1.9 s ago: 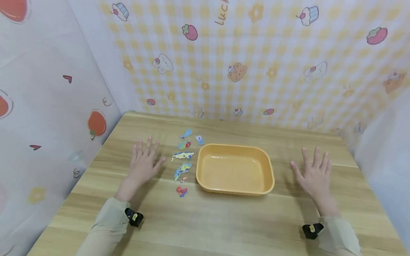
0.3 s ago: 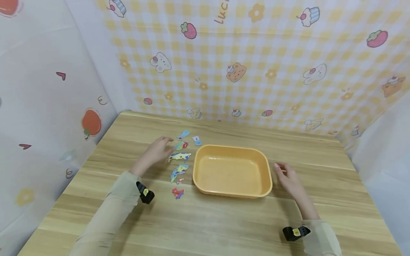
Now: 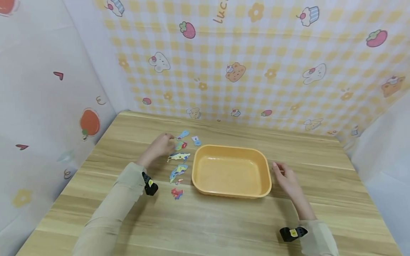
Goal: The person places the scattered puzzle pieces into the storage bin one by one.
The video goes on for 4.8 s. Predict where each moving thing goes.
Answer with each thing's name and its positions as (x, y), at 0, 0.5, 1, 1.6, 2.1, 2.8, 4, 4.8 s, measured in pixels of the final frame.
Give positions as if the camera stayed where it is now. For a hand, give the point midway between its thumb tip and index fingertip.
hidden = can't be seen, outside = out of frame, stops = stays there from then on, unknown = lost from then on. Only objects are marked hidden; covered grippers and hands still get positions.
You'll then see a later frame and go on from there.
elongated light blue puzzle piece: (183, 134) (183, 134) (183, 134) (183, 134) (183, 134) (184, 134) (195, 129) (218, 134)
left hand: (172, 142) (173, 139) (173, 137) (177, 136) (176, 139) (176, 137) (185, 131) (208, 135)
right hand: (273, 164) (270, 164) (269, 166) (267, 166) (265, 168) stops

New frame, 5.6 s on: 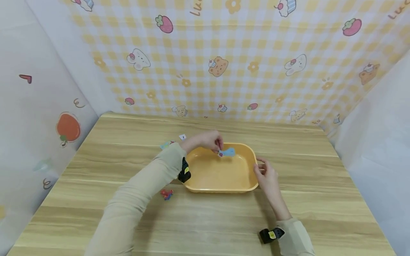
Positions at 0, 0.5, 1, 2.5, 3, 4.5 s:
elongated light blue puzzle piece: (227, 152) (232, 159) stops
left hand: (217, 150) (224, 156) (225, 157) (198, 127) (186, 127) (180, 139)

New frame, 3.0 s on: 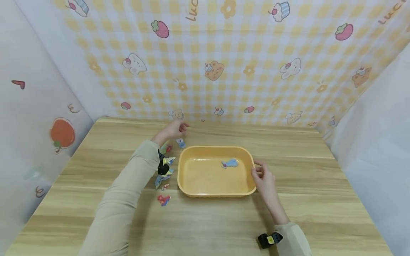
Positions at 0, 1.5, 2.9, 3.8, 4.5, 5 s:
white and blue puzzle piece: (181, 143) (181, 142) (179, 140) (189, 135) (200, 138) (210, 150)
left hand: (183, 131) (177, 143) (172, 139) (181, 135) (192, 138) (202, 149)

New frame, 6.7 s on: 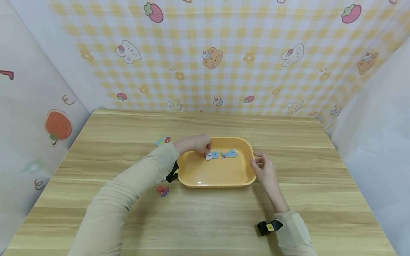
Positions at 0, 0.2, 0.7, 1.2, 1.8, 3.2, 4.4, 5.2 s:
green and red puzzle piece: (163, 141) (163, 141) (163, 141) (163, 141) (163, 141) (165, 140) (172, 134) (190, 137)
left hand: (206, 153) (207, 152) (204, 142) (187, 132) (162, 139) (158, 144) (163, 135) (182, 138)

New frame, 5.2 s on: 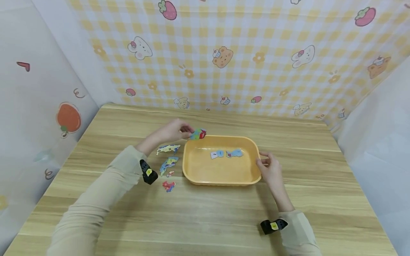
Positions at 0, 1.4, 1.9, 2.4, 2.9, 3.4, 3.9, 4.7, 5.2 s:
green and red puzzle piece: (198, 134) (203, 151) (201, 153) stops
large yellow and blue puzzle piece: (168, 149) (168, 149) (168, 149) (168, 149) (168, 149) (168, 149) (170, 148) (167, 145) (168, 137)
left hand: (189, 135) (196, 148) (193, 151) (197, 141) (182, 132) (161, 144) (158, 151) (154, 150) (155, 143)

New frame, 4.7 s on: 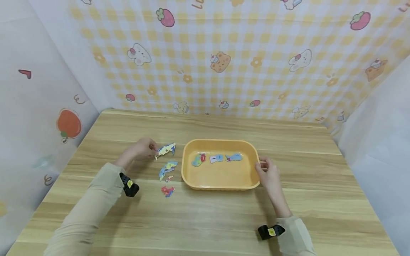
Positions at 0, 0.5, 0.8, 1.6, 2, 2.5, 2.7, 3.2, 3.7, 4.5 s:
large yellow and blue puzzle piece: (166, 150) (167, 142) (170, 137) (186, 129) (201, 132) (213, 139) (218, 144) (227, 153) (232, 165) (236, 167)
left hand: (154, 155) (154, 148) (158, 143) (176, 137) (189, 138) (201, 144) (206, 148) (215, 154) (220, 162) (223, 166)

